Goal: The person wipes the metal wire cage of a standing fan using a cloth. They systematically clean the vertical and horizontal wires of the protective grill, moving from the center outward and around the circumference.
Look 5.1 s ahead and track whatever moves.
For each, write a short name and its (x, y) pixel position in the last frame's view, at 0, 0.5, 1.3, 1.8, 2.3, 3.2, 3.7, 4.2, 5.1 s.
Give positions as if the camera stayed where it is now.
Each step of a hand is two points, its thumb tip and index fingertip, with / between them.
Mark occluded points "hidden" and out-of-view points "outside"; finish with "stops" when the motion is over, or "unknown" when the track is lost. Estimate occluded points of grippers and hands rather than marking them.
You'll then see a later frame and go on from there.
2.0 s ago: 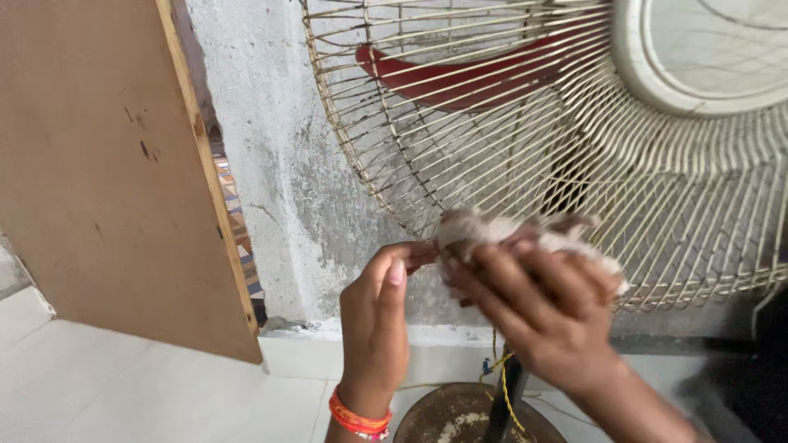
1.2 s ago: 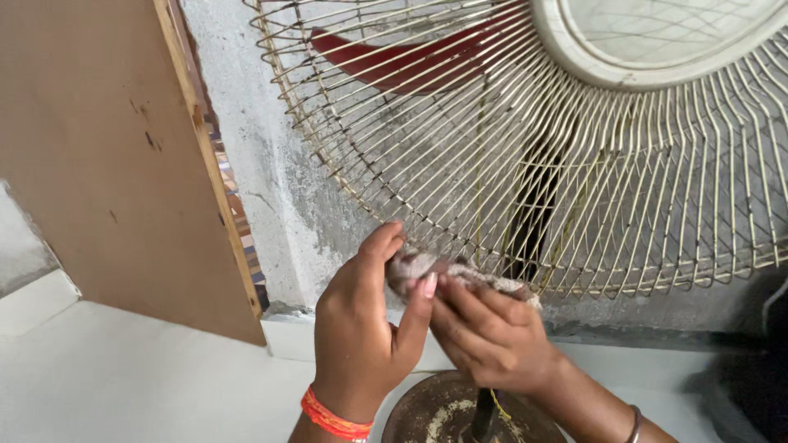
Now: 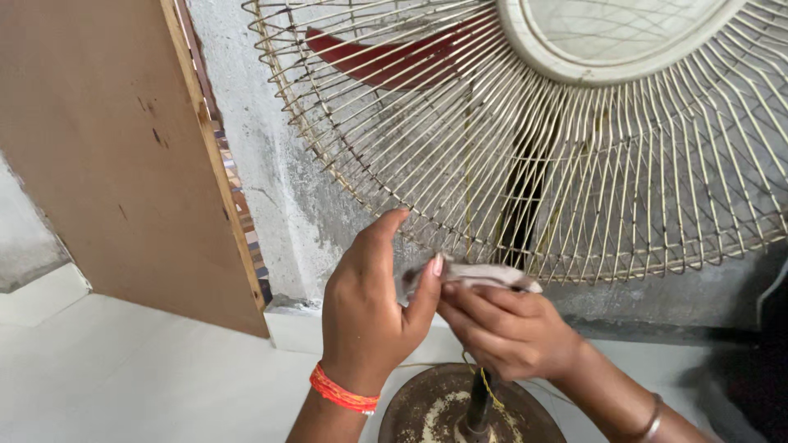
brown and white cloth: (474, 276) (518, 273) (513, 233) (560, 98) (360, 162) (406, 227) (691, 165) (621, 217) (442, 130)
left hand: (432, 258)/(397, 209) (425, 252)/(400, 205) (420, 245)/(402, 204) (389, 233)/(375, 203) (351, 226)/(340, 194) (347, 224)/(364, 208) (390, 237)/(377, 205) (420, 243)/(382, 209) (426, 249)/(386, 222)
right hand: (463, 312)/(449, 298) (481, 295)/(471, 293) (492, 265)/(488, 253) (541, 143)/(526, 122) (383, 207)/(365, 177) (373, 259)/(357, 236) (572, 239)/(580, 216) (621, 228)/(633, 223) (409, 183)/(389, 150)

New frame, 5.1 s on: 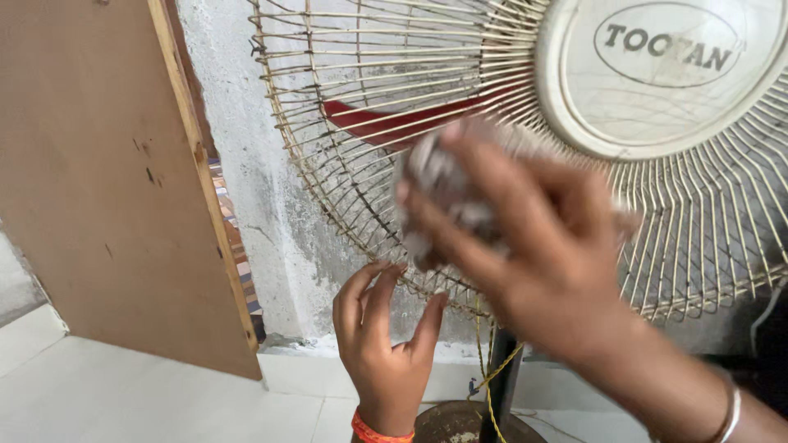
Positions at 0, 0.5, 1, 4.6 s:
brown and white cloth: (462, 191) (515, 298) outside hidden
left hand: (436, 298)/(398, 271) (439, 346)/(413, 309) (438, 330)/(423, 298) unknown
right hand: (430, 238)/(412, 208) (496, 312)/(457, 294) outside unknown

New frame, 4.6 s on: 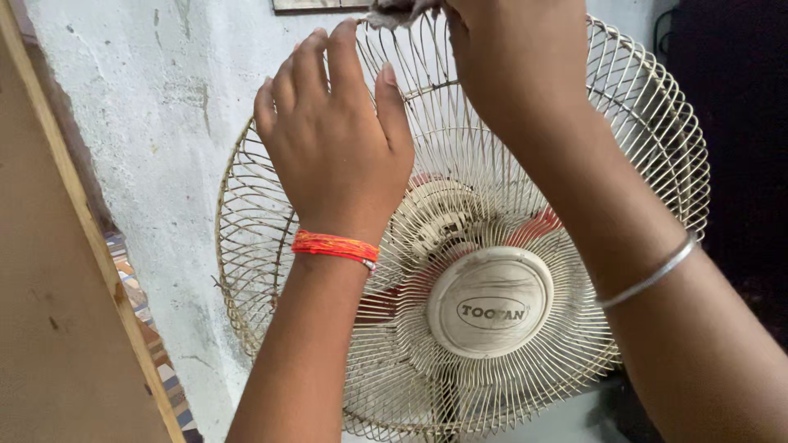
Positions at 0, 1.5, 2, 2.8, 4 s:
brown and white cloth: (404, 10) (561, 81) (601, 93) (607, 92) (687, 96)
right hand: (463, 7)/(447, 2) (620, 105)/(605, 118) (643, 100)/(620, 85) (671, 101)/(636, 72) (708, 54)/(678, 55)

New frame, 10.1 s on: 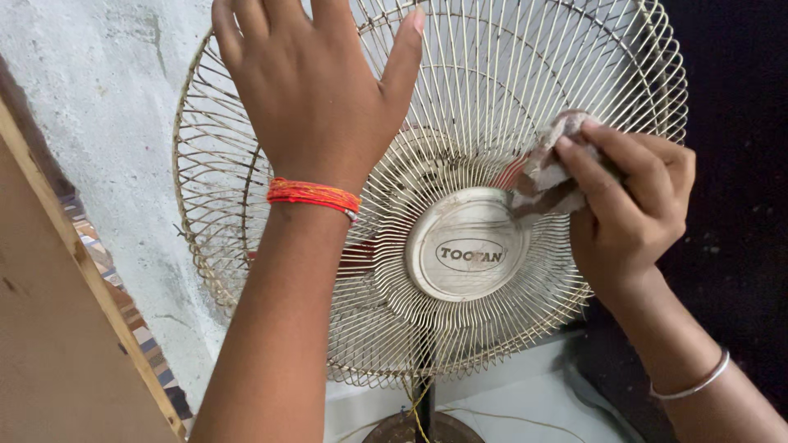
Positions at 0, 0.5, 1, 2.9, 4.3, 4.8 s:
brown and white cloth: (552, 166) (532, 166) (503, 130) (464, 182) hidden (404, 110)
left hand: (406, 17)/outside (412, 17)/outside (411, 14)/outside (417, 44)/outside unknown
right hand: (583, 150)/(575, 139) (541, 166)/(536, 159) (523, 129)/(522, 116) (494, 160)/(466, 148) (439, 5)/outside (443, 7)/(489, 20)

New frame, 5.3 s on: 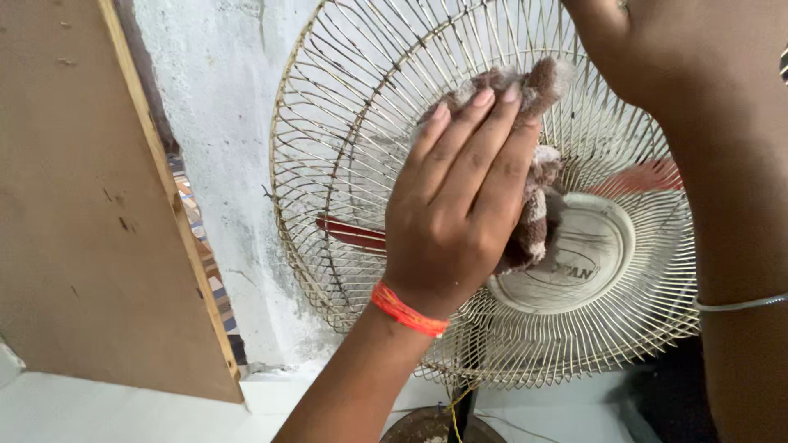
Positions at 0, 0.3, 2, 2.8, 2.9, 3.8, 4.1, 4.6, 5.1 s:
brown and white cloth: (523, 154) (481, 95) (355, 98) (335, 160) (382, 226) (417, 254) (435, 293) (479, 280) (491, 301)
left hand: (529, 127)/(533, 75) (421, 24)/outside (346, 99)/(313, 48) (334, 187)/(314, 140) (392, 236)/(387, 201) (413, 271)/(420, 236) (461, 314)/(454, 289) (502, 302)/(499, 269) (539, 333)/(536, 292)
right hand: outside/(633, 29) outside/(630, 5) outside/(618, 20) (595, 4)/(614, 23) unknown

